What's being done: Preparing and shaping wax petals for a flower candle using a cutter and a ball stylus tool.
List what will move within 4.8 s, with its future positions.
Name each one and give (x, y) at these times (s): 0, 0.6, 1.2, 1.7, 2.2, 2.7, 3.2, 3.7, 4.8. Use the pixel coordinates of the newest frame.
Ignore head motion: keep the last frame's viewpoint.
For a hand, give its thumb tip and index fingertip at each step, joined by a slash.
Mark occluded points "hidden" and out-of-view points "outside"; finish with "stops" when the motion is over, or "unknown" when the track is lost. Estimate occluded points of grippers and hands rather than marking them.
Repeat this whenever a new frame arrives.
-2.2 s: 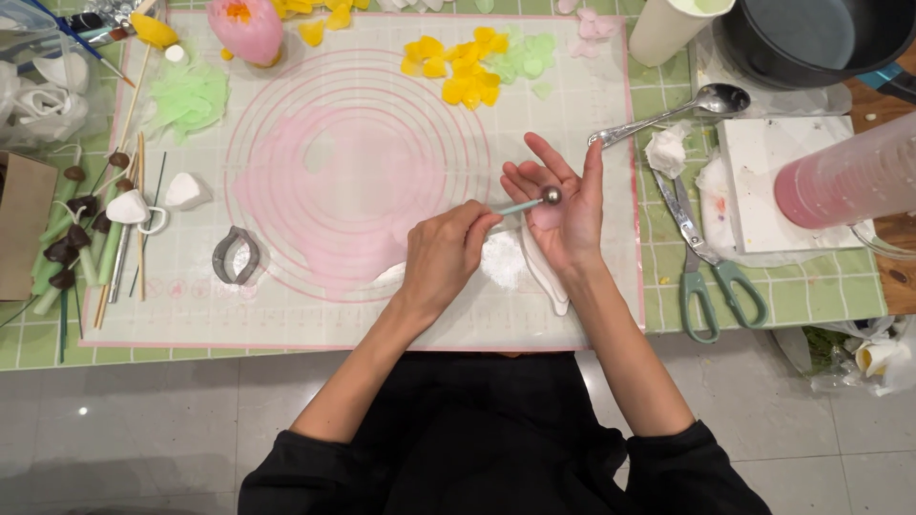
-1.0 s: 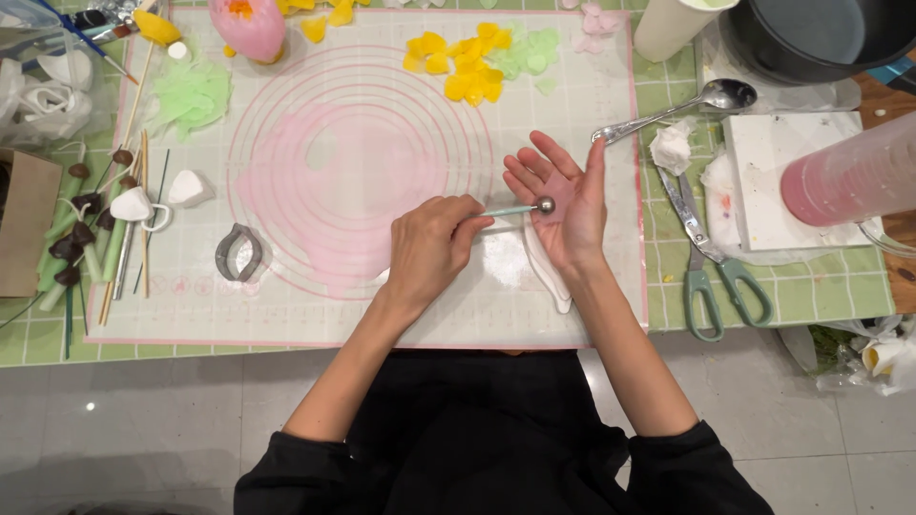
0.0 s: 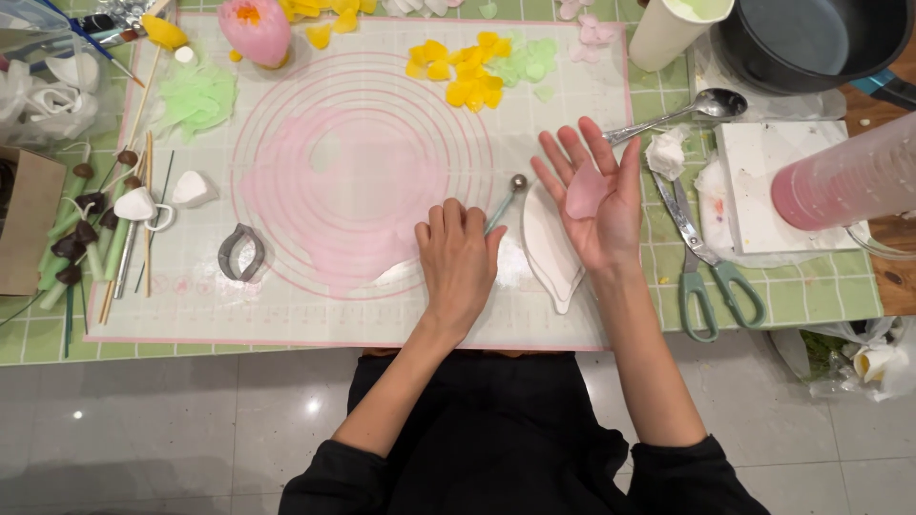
teal double-ended ball stylus: (492, 223) (479, 241) stops
pink wax petal: (585, 190) (521, 203) (506, 219) (503, 217) (493, 229) (494, 205) (304, 156) (346, 85) (346, 85)
metal petal cutter: (240, 253) (240, 253) (240, 253) (240, 253) (240, 253) (240, 253) (240, 253) (240, 253) (282, 170)
left hand: (496, 226)/(482, 222) (508, 189)/(500, 181) (485, 208)/(493, 194) (481, 203)/(487, 193) (476, 200)/(479, 199) (478, 198)/(480, 182) (308, 157)/(314, 148) (321, 74)/(301, 58) (295, 195)/(263, 148)
right hand: (641, 141)/(581, 123) (535, 184)/(501, 172) (521, 209)/(493, 204) (519, 212)/(490, 204) (518, 227)/(498, 217) (520, 211)/(510, 191) (505, 217)/(491, 196) (508, 211)/(492, 198) (368, 185)/(360, 167)

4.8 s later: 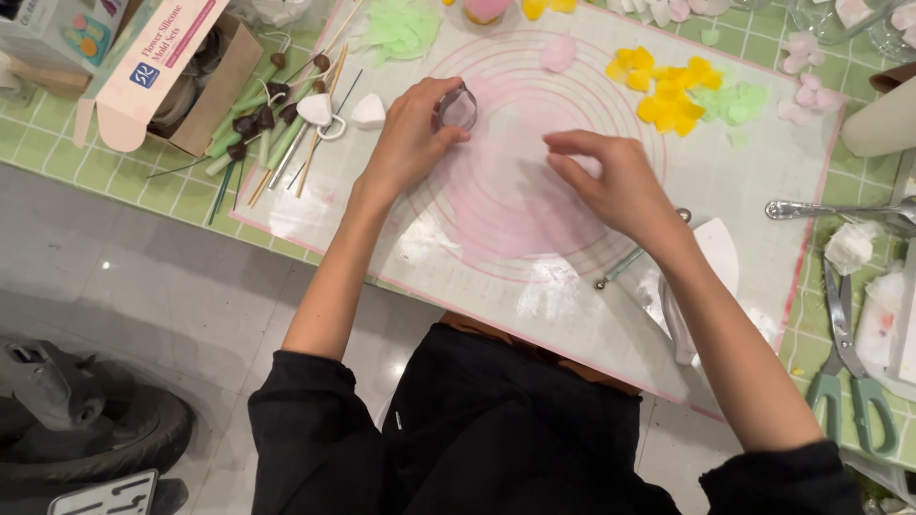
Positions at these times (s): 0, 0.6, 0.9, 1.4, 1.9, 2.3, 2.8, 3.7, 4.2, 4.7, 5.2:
metal petal cutter: (455, 110) (460, 115) (461, 116) (462, 118) (466, 112) (468, 112) (439, 73) (388, 165) (401, 172) stops
pink wax petal: hidden hidden hidden hidden hidden hidden (467, 116) (482, 51) (742, 208) (779, 315) (774, 307)
white silicone petal veiner half: (711, 272) (711, 272) (711, 272) (711, 272) (711, 272) (711, 272) (711, 272) (711, 272) (711, 272) (717, 290) (715, 228)
left hand: (463, 139)/(458, 82) (467, 154)/(461, 95) (467, 158)/(459, 102) (465, 156)/(459, 112) (477, 133)/(456, 104) (478, 128)/(463, 102) (453, 87)/(429, 48) (405, 165)/(378, 133) (628, 318)/(645, 282) (684, 365)/(697, 337) (695, 195)/(692, 212)
right hand: (555, 159)/(551, 138) (478, 132)/(470, 76) (477, 136)/(468, 85) (477, 141)/(468, 91) (531, 124)/(493, 84) (527, 125)/(491, 90) (493, 131)/(485, 87) (490, 49)/(489, 50) (763, 209)/(758, 203) (813, 323)/(809, 312) (800, 317)/(796, 307)

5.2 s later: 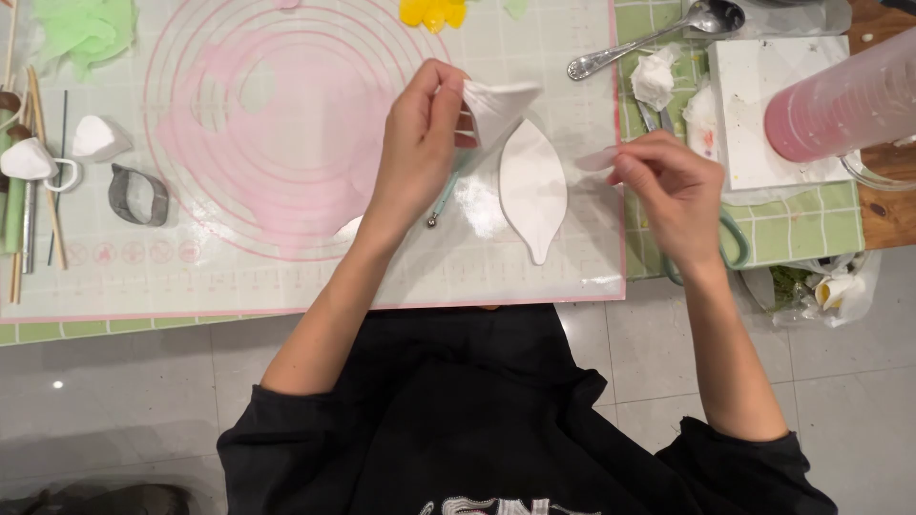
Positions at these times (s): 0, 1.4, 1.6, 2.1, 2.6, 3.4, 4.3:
pink wax petal: (595, 160) (546, 184) (536, 198) (537, 205) (534, 206) (531, 222) hidden
white silicone petal veiner half: (494, 109) (493, 127) (493, 128) (507, 127) (526, 138) (539, 160) (554, 170)
left hand: (458, 80)/(470, 99) (463, 101)/(473, 121) (465, 104)/(473, 123) (478, 114)/(481, 135) (497, 139)/(493, 154) (532, 193)/(527, 193) (536, 208)/(539, 202)
right hand: (620, 161)/(613, 152) (569, 185)/(568, 174) (561, 211)/(557, 197) (555, 224)/(551, 210) (553, 228)/(541, 211) (550, 234)/(541, 214) (550, 237)/(548, 220)

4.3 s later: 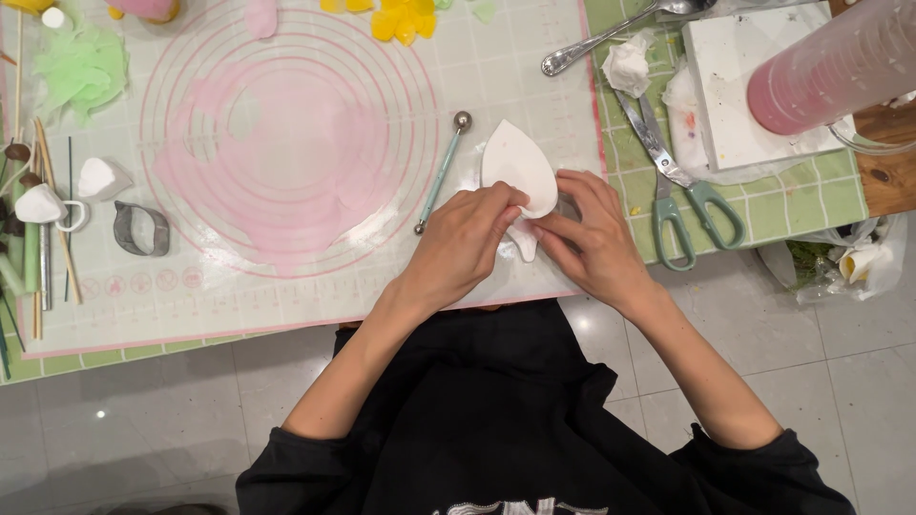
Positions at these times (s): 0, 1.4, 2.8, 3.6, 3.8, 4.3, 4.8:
left hand: (516, 212)/(518, 206) (538, 228)/(535, 222) (521, 265)/(520, 256) (515, 236)/(527, 226) (528, 257)/(529, 220) (508, 227)/(521, 219) (524, 248)/(525, 206)
right hand: (539, 238)/(535, 221) (557, 244)/(559, 228) (548, 265)/(540, 230) (545, 235)/(541, 220) (547, 230)/(539, 219) (546, 236)/(540, 202) (567, 213)/(542, 204)

